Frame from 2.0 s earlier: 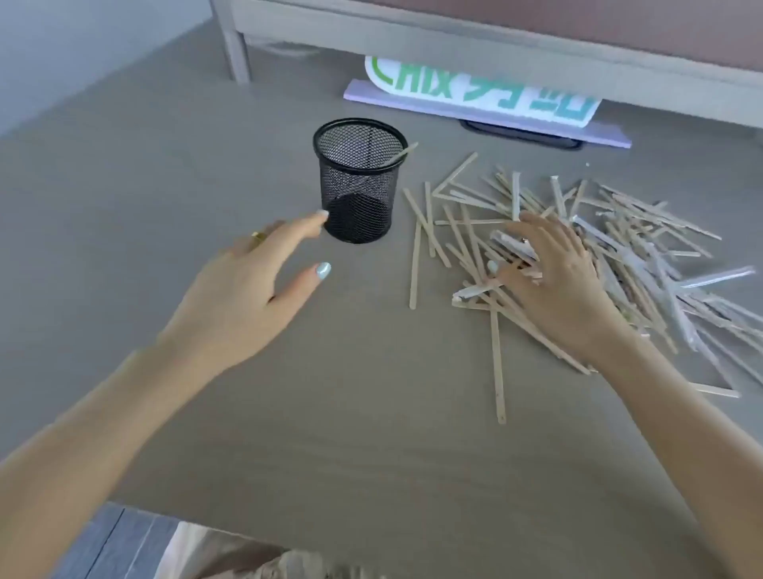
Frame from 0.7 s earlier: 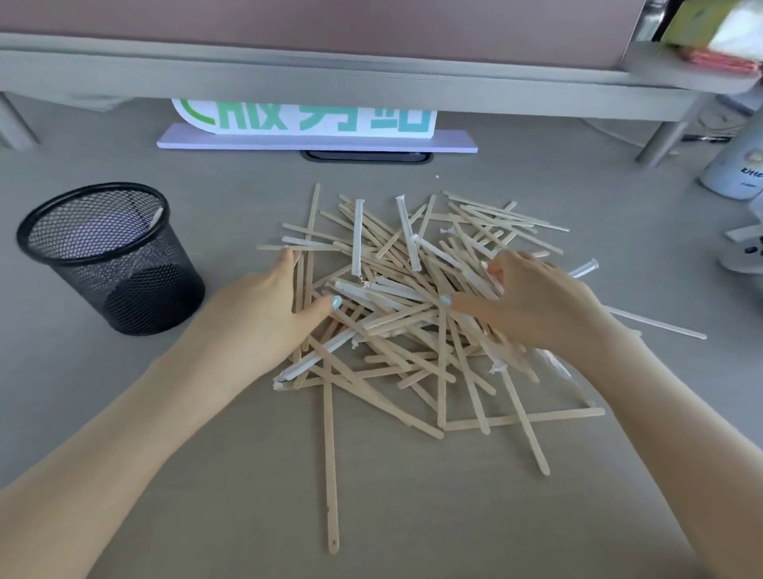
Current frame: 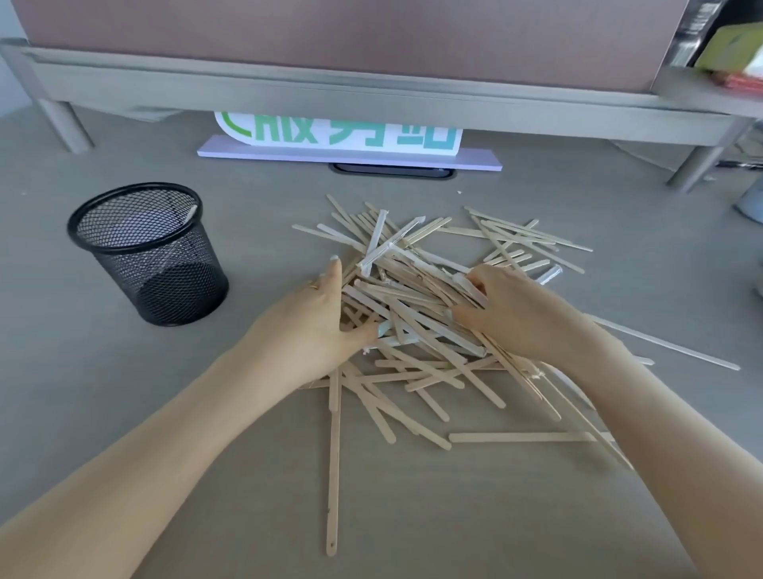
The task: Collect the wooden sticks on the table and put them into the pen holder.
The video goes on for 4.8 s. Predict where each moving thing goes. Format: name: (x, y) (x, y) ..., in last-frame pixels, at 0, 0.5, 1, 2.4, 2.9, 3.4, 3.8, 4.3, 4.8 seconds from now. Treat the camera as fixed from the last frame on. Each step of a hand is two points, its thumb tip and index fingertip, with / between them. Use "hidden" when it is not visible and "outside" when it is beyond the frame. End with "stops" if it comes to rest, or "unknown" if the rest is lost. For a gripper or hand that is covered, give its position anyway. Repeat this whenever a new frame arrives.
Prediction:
black mesh pen holder: (155, 254) (155, 254) (155, 254) (155, 254) (155, 254) (155, 254) (155, 254) (155, 254) (210, 245)
small bunch of wooden sticks: (352, 310) (343, 290) (335, 280) (284, 246) (186, 225) (83, 202) (126, 221) (171, 231) (178, 219)
thick bunch of wooden and paper-wrapped sticks: (453, 293) (445, 284) (445, 257) (440, 250) (452, 241) (351, 115) (188, 167) (187, 225) (190, 232)
left hand: (381, 316)/(341, 239) (350, 304)/(343, 262) (333, 283)/(324, 278) (308, 192)/(314, 215) unknown
right hand: (446, 304)/(474, 302) (435, 287)/(471, 301) (437, 262)/(452, 277) (404, 204)/(417, 220) (419, 193)/(425, 248) (337, 27)/(336, 99) (147, 133)/(159, 164) (141, 182)/(167, 136) (388, 307)/(405, 265)

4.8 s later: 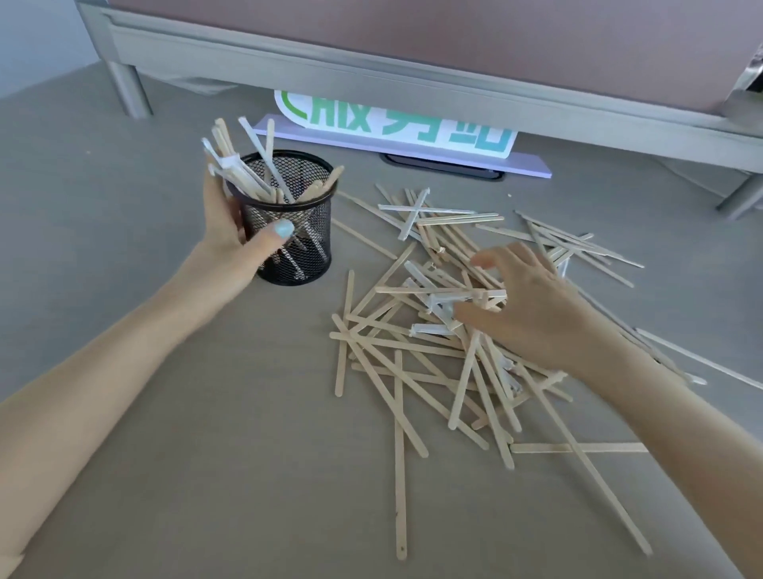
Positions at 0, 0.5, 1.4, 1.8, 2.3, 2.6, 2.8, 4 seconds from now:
black mesh pen holder: (286, 220) (305, 230) stops
bunch of wooden and paper-wrapped sticks: (477, 328) (478, 323) (492, 295) (516, 207) (406, 48) (339, 106) (330, 183) (330, 178)
bunch of wooden and paper-wrapped sticks: hidden hidden hidden (459, 223) hidden hidden hidden (432, 234)
left hand: (294, 212)/(248, 169) (317, 264)/(285, 193) (323, 262)/(291, 186) (319, 265)/(295, 189) (324, 270)/(299, 198) (321, 268)/(295, 193) (321, 267)/(294, 192) (324, 265)/(301, 181)
right hand: (451, 299)/(466, 260) (449, 325)/(480, 293) (480, 298)/(501, 318) (486, 209)/(516, 258) outside/(396, 31) (304, 133)/(317, 166) (298, 158)/(283, 157) (402, 246)/(440, 226)

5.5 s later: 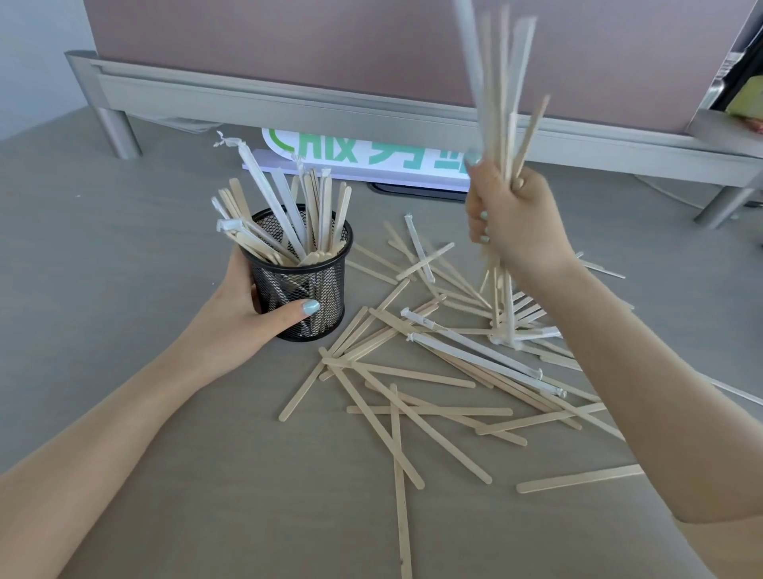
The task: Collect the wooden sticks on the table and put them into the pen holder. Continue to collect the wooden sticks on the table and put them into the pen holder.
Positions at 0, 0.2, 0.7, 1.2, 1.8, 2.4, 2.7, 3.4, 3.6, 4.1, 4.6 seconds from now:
bunch of wooden and paper-wrapped sticks: (501, 167) (522, 164) (484, 265) (454, 117) (331, 196) (304, 202) stops
small bunch of wooden sticks: hidden hidden hidden hidden hidden (374, 362) (374, 362) (393, 363) (375, 350) (391, 332) (400, 328)
bunch of wooden and paper-wrapped sticks: (477, 358) (477, 358) (477, 358) (477, 358) (477, 358) (477, 358) (477, 358) (481, 344) (479, 340) (474, 331) (465, 312)
left hand: (316, 304)/(289, 223) (317, 303)/(290, 225) (316, 302)/(289, 224) (317, 304)/(290, 227) (318, 304)/(294, 227) (289, 282)/(201, 188) (410, 442)/(408, 297) (427, 418)/(417, 290) (401, 387)/(377, 281) (400, 347)/(376, 332) (389, 341)/(384, 319)
right hand: (468, 152)/(490, 198) (485, 136)/(504, 190) (467, 184)/(484, 225) (495, 12)/(480, 71) (286, 176)/(275, 172) (424, 253)/(402, 220) (484, 427)/(469, 308) (472, 365)/(459, 311) (473, 363)/(462, 319) (460, 342)/(461, 331) (460, 323)/(456, 311)

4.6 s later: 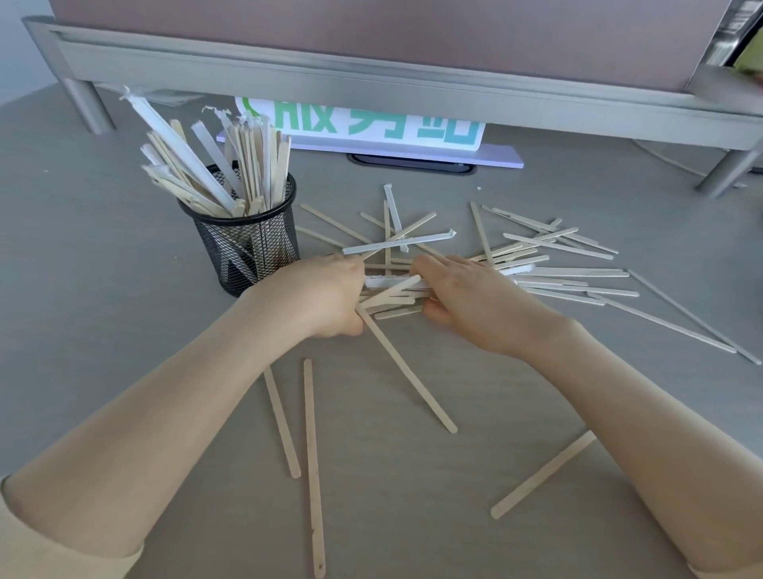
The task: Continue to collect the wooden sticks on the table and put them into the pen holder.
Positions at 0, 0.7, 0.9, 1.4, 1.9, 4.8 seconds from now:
small bunch of wooden sticks: (364, 301) (361, 290) (361, 287) (351, 232) (292, 157) (226, 178)
bunch of wooden and paper-wrapped sticks: (429, 283) (463, 279) (476, 272) (514, 196) (488, 158) (273, 178)
left hand: (352, 314)/(346, 291) (340, 297)/(346, 284) (339, 289)/(341, 277) (369, 237)/(375, 245) (310, 137)/(324, 172) (475, 110)/(480, 101)
right hand: (426, 294)/(422, 282) (430, 279)/(457, 285) (456, 276)/(481, 280) (478, 201)/(523, 224) (444, 146)/(475, 188) (509, 239)/(501, 224)

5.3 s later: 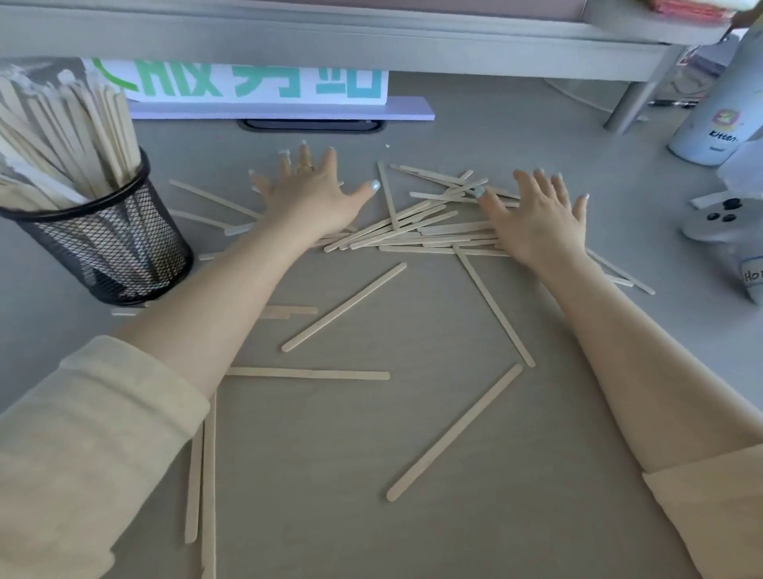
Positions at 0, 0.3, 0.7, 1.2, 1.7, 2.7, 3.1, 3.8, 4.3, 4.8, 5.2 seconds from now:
black mesh pen holder: (107, 227) (107, 227) (107, 227) (107, 227) (107, 227) (118, 226) (128, 223) (130, 224) (125, 225) (121, 224) (118, 224)
thin bunch of wooden sticks: (411, 224) (398, 223) (365, 268) (313, 289) (302, 270) (284, 268) (283, 259) (233, 69) (75, 2) (129, 136) (123, 160)
left hand: (374, 182)/(330, 149) (355, 195)/(347, 168) (373, 240)/(366, 191) (323, 351)/(305, 218) (289, 288)/(304, 206) (128, 222)/outside (139, 219)/outside (139, 223)/(18, 138) (142, 223)/(9, 139) (140, 226)/(5, 139) (139, 220)/(19, 141)
right hand: (482, 192)/(513, 174) (453, 197)/(453, 189) (388, 223)/(382, 212) (338, 356)/(320, 240) (305, 293)/(301, 250) (275, 281)/(290, 256) (267, 265)/(285, 250) (168, 18)/(253, 84) (37, 0)/(74, 87) (72, 123)/(106, 15) (67, 103)/(67, 65)

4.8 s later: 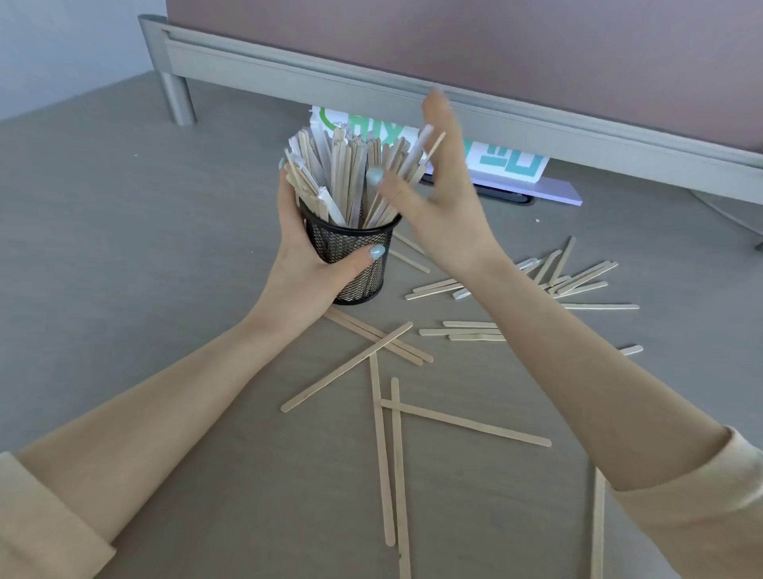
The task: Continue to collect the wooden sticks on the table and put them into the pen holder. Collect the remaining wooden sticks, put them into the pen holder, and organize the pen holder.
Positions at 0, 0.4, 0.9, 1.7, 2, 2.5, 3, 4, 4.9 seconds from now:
black mesh pen holder: (349, 242) (351, 242) (302, 218) (309, 223) (331, 236) (342, 242) stops
thin bunch of wooden sticks: (399, 185) (382, 199) (386, 188) stops
bunch of flat wooden sticks: (381, 339) (381, 339) (381, 339) (365, 331) (370, 348) (379, 349) (401, 343) (383, 340) (375, 339)
left hand: (372, 249)/(308, 167) (376, 245)/(315, 170) (331, 218)/(277, 158) (332, 223)/(289, 163) (353, 239)/(311, 176) (350, 265)/(310, 216) (379, 326)/(400, 299) (364, 337)/(406, 307) (359, 342)/(370, 316)
right hand: (380, 172)/(422, 103) (384, 159)/(376, 129) (378, 243)/(396, 239) (354, 358)/(360, 308) (369, 362)/(362, 326) (415, 363)/(391, 342) (412, 422)/(392, 409) (399, 367)/(406, 363) (398, 342)/(387, 333)

